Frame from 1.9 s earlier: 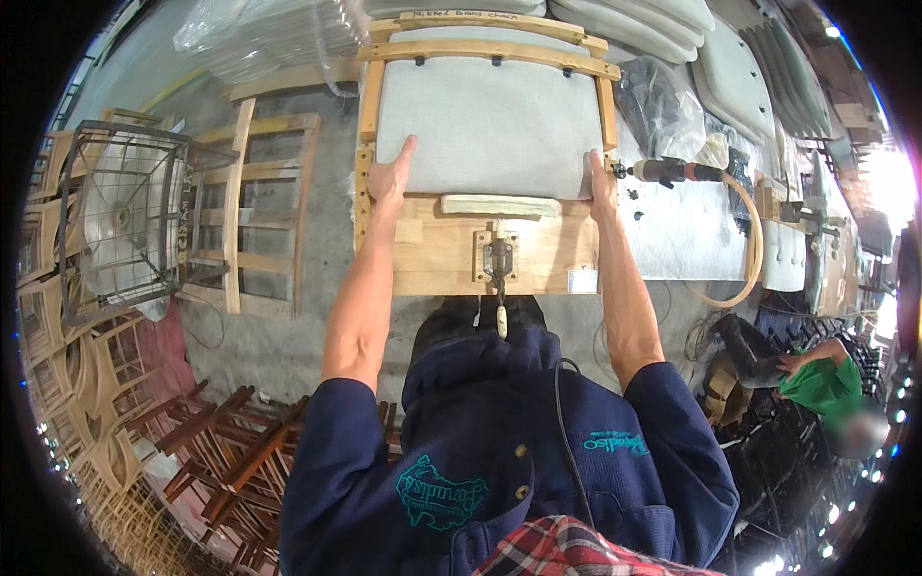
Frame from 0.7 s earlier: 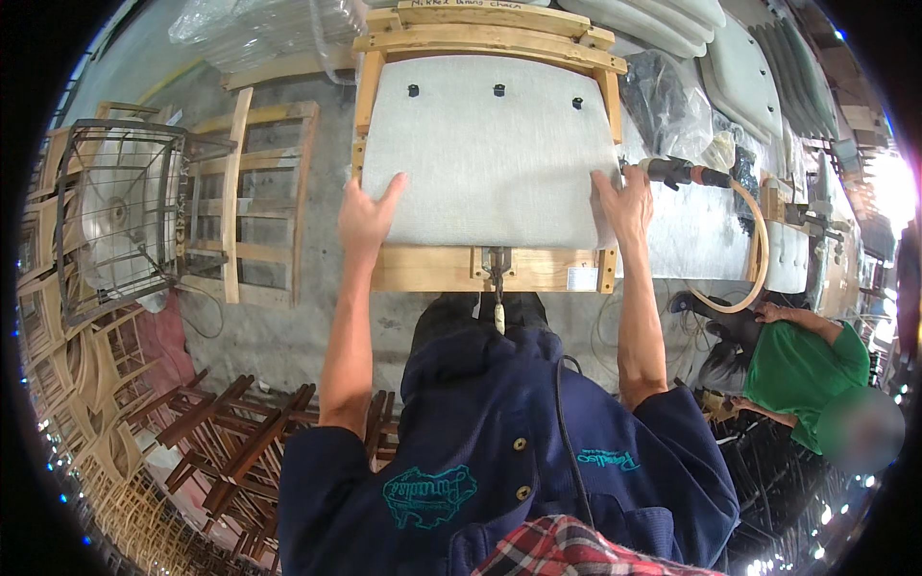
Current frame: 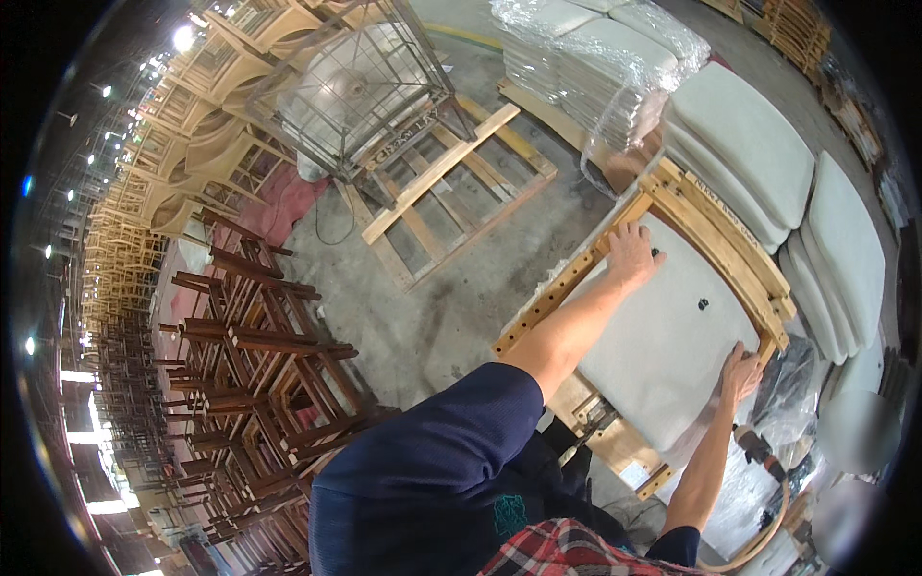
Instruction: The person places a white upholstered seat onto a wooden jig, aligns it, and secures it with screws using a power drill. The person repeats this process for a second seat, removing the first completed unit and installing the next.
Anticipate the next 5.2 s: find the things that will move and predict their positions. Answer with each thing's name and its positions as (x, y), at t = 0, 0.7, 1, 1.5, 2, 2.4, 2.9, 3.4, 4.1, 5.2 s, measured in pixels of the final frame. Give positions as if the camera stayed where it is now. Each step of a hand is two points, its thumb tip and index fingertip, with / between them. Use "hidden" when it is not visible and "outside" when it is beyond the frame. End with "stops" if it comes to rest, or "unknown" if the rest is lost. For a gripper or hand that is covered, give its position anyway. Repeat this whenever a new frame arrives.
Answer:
white upholstered seat: (666, 338) (657, 328) (659, 334) (656, 334) (663, 336) (670, 336) (673, 351) (682, 352) (763, 314) hidden
left hand: (665, 256)/(640, 229) (662, 254)/(655, 248) (666, 255)/(659, 246) (665, 256)/(657, 246) (641, 290)/(619, 265) (631, 305)/(599, 300) (626, 305)/(603, 298) (551, 327)/(554, 317) (496, 263)/(525, 224) unknown
right hand: (741, 342)/(747, 356) (708, 302)/(737, 322) (707, 301)/(742, 320) (703, 298)/(742, 319) (709, 372)/(738, 376) (720, 401)/(714, 413) (725, 430)/(712, 426) (733, 480)/(755, 480) (732, 556)/(778, 478) unknown

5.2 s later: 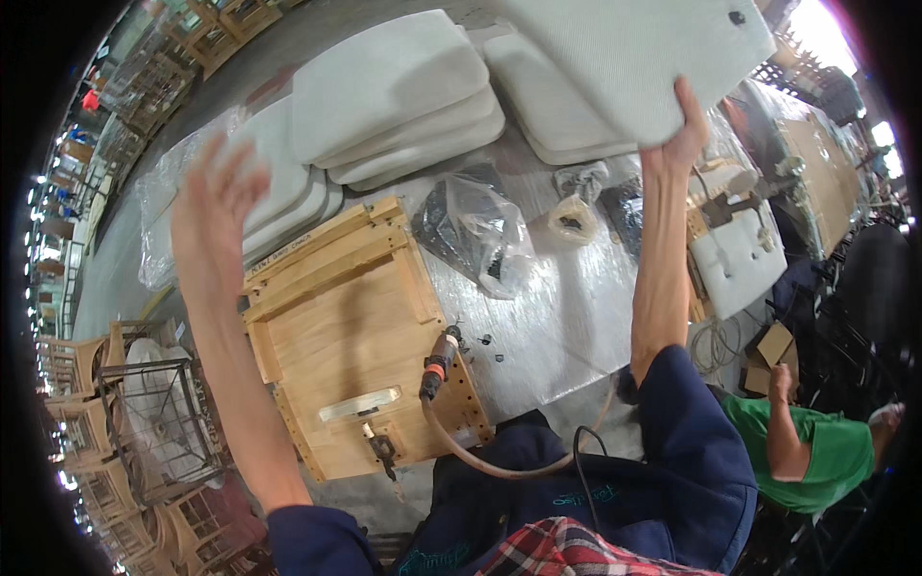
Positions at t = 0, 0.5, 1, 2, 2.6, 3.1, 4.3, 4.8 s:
white upholstered seat: (641, 50) (503, 109) stops
white upholstered seat: (389, 79) (389, 79) (389, 79) hidden hidden (376, 107) (237, 342) (270, 380)
left hand: (189, 168)/(224, 140) (344, 503)/(344, 501) (355, 455)/(351, 454) (356, 417)/(342, 403) (370, 399)/(365, 398) (371, 394)/(364, 395) (274, 359)/(312, 335) (283, 383)/(294, 351)
right hand: (677, 81)/(670, 61) (575, 107)/(570, 107) (618, 214)/(620, 206) (401, 477)/(420, 466) (398, 486)/(413, 470) (383, 104)/(397, 120) (301, 305)/(328, 290) (444, 313)/(443, 284)

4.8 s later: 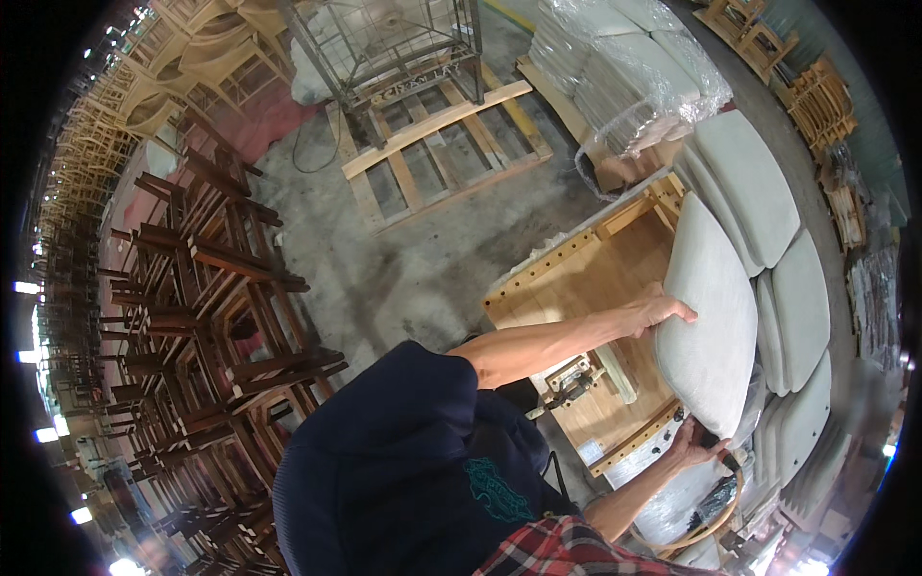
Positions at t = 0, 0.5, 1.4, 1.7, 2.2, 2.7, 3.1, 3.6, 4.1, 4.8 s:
white upholstered seat: (709, 317) (649, 288) (623, 333) (638, 317) (646, 309) stops
left hand: (692, 319)/(687, 303) (558, 294)/(572, 250) (587, 235)/(587, 246) (583, 287)/(560, 258) (589, 283)/(568, 244) (617, 311)/(628, 277) (621, 301)/(632, 273) (634, 339)/(645, 312) stops
right hand: (731, 432)/(726, 412) (709, 457)/(708, 419) (670, 430)/(661, 413) (663, 419)/(666, 425) (649, 387)/(671, 410) (648, 363)/(670, 357) (655, 357)/(673, 351) (648, 339)/(660, 341) (503, 407)/(533, 400) (540, 401)/(548, 415)

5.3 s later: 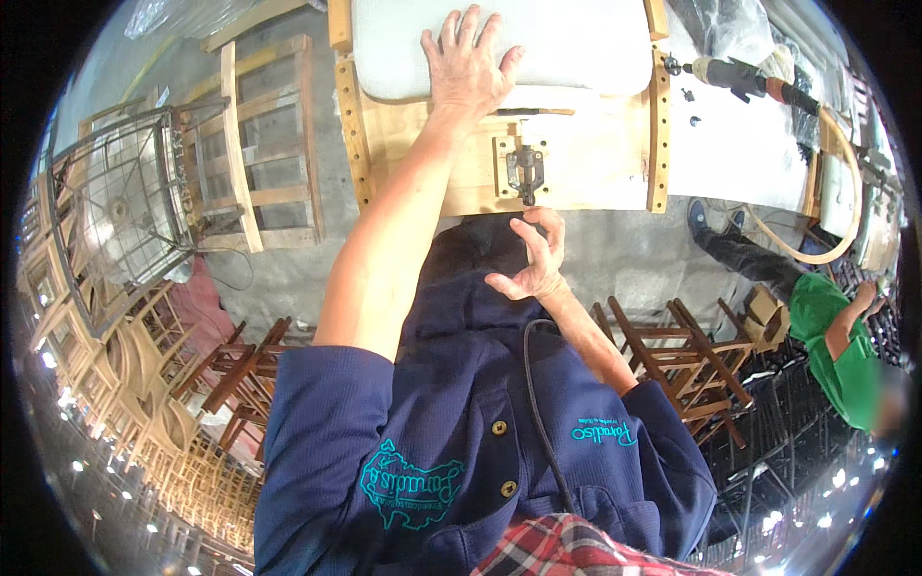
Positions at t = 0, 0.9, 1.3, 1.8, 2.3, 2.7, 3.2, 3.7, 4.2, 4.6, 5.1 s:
small black clip: (689, 95) (689, 95) (689, 95) (685, 100) (623, 33) outside stops
small black clip: (694, 120) (694, 120) (694, 120) (653, 69) (592, 13) outside stops
right hand: (485, 271)/(512, 222) (508, 179)/(544, 150) (529, 206)/(583, 151) (677, 105)/(690, 95) (641, 99)/(648, 102) outside (730, 58)/(728, 56) (721, 47)/(724, 50) (692, 142)/(693, 137) outside outside

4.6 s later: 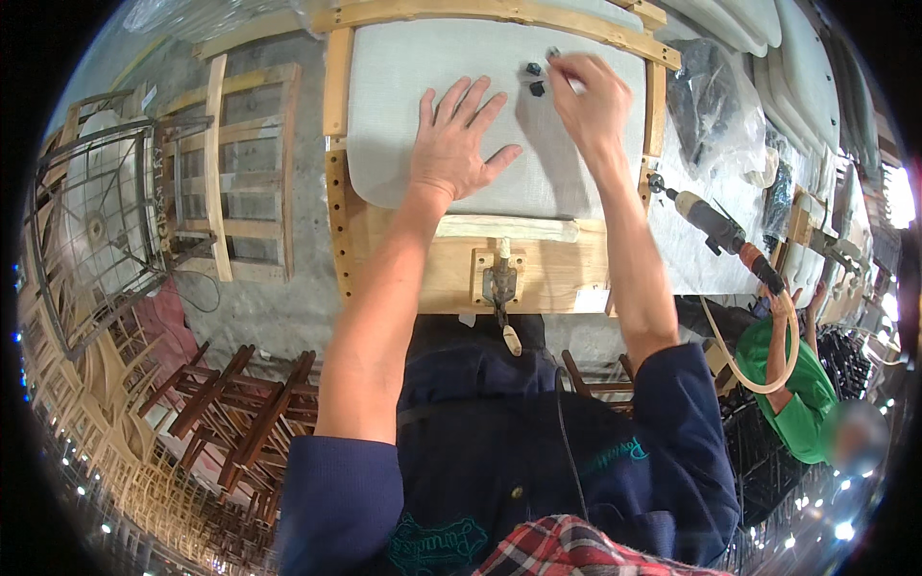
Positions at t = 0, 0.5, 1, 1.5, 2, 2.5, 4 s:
small black clip: (533, 69) (533, 69) (533, 69) (533, 69) (535, 73) (617, 55) (613, 49)
small black clip: (553, 55) (520, 34) (518, 26) stops
right hand: (557, 70)/(555, 61) (544, 41)/(542, 31) (530, 20)/(536, 11) (516, 26)/(533, 15) (544, 65)/(551, 59) (624, 54)/(627, 49) (536, 82)/(530, 69)

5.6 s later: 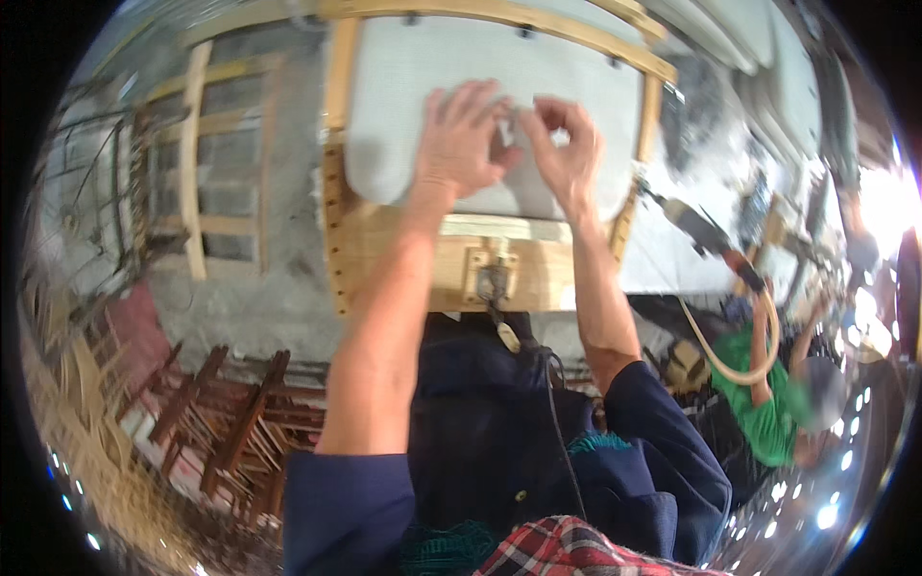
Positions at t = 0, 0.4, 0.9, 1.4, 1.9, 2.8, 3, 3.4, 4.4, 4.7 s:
pneumatic drill with hose: (703, 232) (701, 226) (726, 250) (708, 262) (726, 292) (724, 287) (708, 280) (716, 297) (721, 323) (723, 322)
small dark screw: hidden hidden hidden hidden hidden hidden (513, 111) (521, 131) (565, 177) (567, 172)
left hand: (519, 149)/(505, 99) (518, 143)/(504, 93) (510, 142)/(497, 90) (507, 140)/(495, 89) (508, 137)/(495, 88) (528, 128)/(526, 107) (520, 125)/(517, 100) (543, 147)/(536, 124) (558, 161)/(571, 167) (558, 158)/(569, 163)
right hand: (523, 107)/(536, 96) (671, 211)/(685, 212) (708, 209)/(723, 211) (691, 222)/(702, 225) (712, 246)/(725, 248) (707, 240)/(718, 240) (691, 238)/(702, 240) (702, 251)/(712, 253) (703, 263)/(719, 250) (713, 268)/(723, 253)

